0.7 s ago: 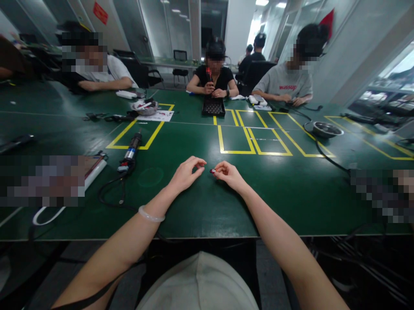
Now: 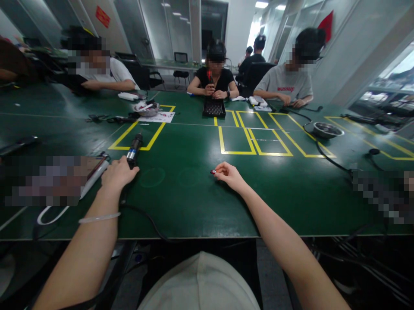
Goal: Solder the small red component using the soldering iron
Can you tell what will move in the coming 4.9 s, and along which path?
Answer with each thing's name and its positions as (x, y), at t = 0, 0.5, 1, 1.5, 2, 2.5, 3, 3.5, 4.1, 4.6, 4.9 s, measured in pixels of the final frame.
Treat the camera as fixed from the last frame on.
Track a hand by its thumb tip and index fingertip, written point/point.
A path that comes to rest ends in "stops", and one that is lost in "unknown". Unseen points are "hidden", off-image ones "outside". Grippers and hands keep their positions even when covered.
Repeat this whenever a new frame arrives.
black corded soldering iron with blue label: (133, 152) (156, 155) (204, 156) (212, 159) (211, 160) (212, 159) (212, 159) (212, 158) (187, 155) (141, 151) (138, 151)
left hand: (139, 166)/(127, 163) (164, 169)/(153, 161) (208, 173)/(202, 161) (212, 178)/(210, 162) (213, 178)/(210, 163) (216, 176)/(213, 161) (215, 175)/(212, 162) (215, 174)/(212, 162) (187, 170)/(186, 158) (146, 163)/(140, 155) (145, 164)/(137, 160)

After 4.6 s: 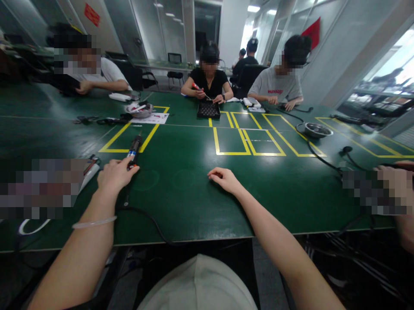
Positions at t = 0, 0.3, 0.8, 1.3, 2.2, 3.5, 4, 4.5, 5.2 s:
small red component: hidden hidden (130, 164) (182, 160) (209, 174) stops
left hand: (139, 166)/(133, 158) (138, 167)/(130, 163) (136, 165)/(129, 165) (182, 164)/(185, 160) (208, 176)/(211, 171) (208, 178)/(207, 173) (207, 179)/(208, 173) (207, 178)/(208, 172) (145, 164)/(132, 156)

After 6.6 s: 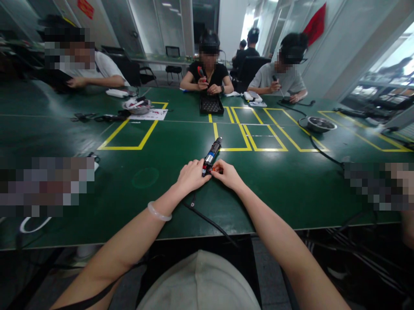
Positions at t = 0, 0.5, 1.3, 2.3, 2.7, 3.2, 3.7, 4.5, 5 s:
black corded soldering iron with blue label: (211, 158) (210, 158) (210, 154) (152, 152) (134, 149) stops
small red component: (213, 170) (211, 170) (209, 167) hidden hidden (166, 158) (211, 167) (208, 170) (208, 171)
left hand: (210, 175)/(204, 162) (210, 175)/(205, 162) (211, 169)/(201, 164) (157, 165)/(141, 161) (139, 162)/(128, 161) (167, 160)/(165, 158) (210, 170)/(213, 170) (207, 172)/(212, 168) (208, 174)/(209, 167)

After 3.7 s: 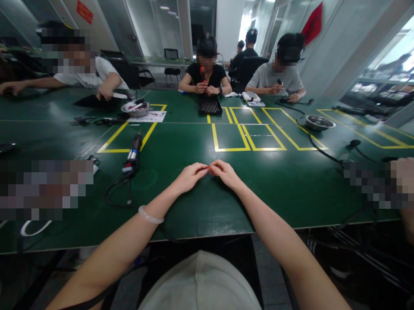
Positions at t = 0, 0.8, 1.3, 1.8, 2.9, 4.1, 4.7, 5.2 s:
black corded soldering iron with blue label: (133, 153) (133, 153) (133, 153) (133, 153) (133, 154) (198, 157) (200, 158) (201, 160)
left hand: (207, 171)/(211, 170) (204, 173)/(209, 169) (205, 175)/(207, 168) (205, 174)/(207, 169) (141, 170)/(129, 167) (198, 177)/(194, 163) (202, 178)/(197, 163) (204, 180)/(200, 164)
right hand: (211, 167)/(210, 169) (208, 171)/(208, 170) (207, 175)/(209, 170) stops

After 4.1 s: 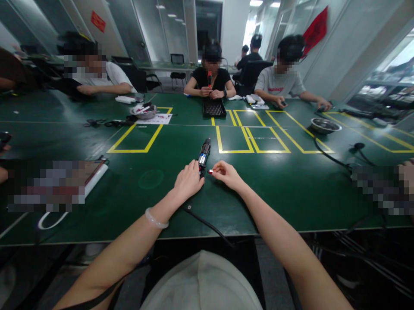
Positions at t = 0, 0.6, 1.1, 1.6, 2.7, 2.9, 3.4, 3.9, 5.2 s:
black corded soldering iron with blue label: (203, 158) (205, 159) (207, 161) (208, 160) (208, 158) (208, 158) (202, 158) (155, 151) (144, 154)
small red component: (211, 171) (213, 169) (213, 173) (212, 174) hidden hidden hidden hidden (200, 158)
left hand: (203, 177)/(199, 164) (206, 179)/(202, 164) (209, 181)/(205, 165) (209, 181)/(206, 166) (213, 173)/(203, 167) (212, 173)/(205, 161) (204, 174)/(198, 160) (158, 165)/(149, 155) (200, 161)/(203, 158)

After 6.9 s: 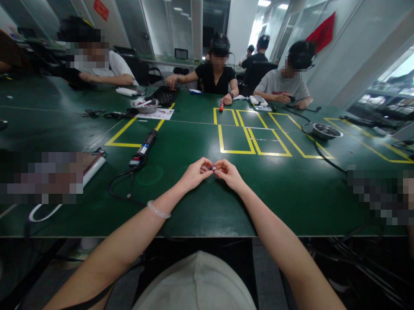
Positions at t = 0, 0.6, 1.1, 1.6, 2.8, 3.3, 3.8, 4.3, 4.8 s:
black corded soldering iron with blue label: (144, 149) (144, 149) (144, 149) (144, 149) (145, 147) (183, 152) (213, 159) stops
left hand: (214, 172)/(212, 167) (213, 172)/(213, 168) (213, 172)/(213, 169) (213, 173)/(213, 170) (149, 160)/(138, 152) (184, 168)/(178, 157) (208, 179)/(209, 162) (211, 179)/(210, 166) (213, 179)/(210, 164)

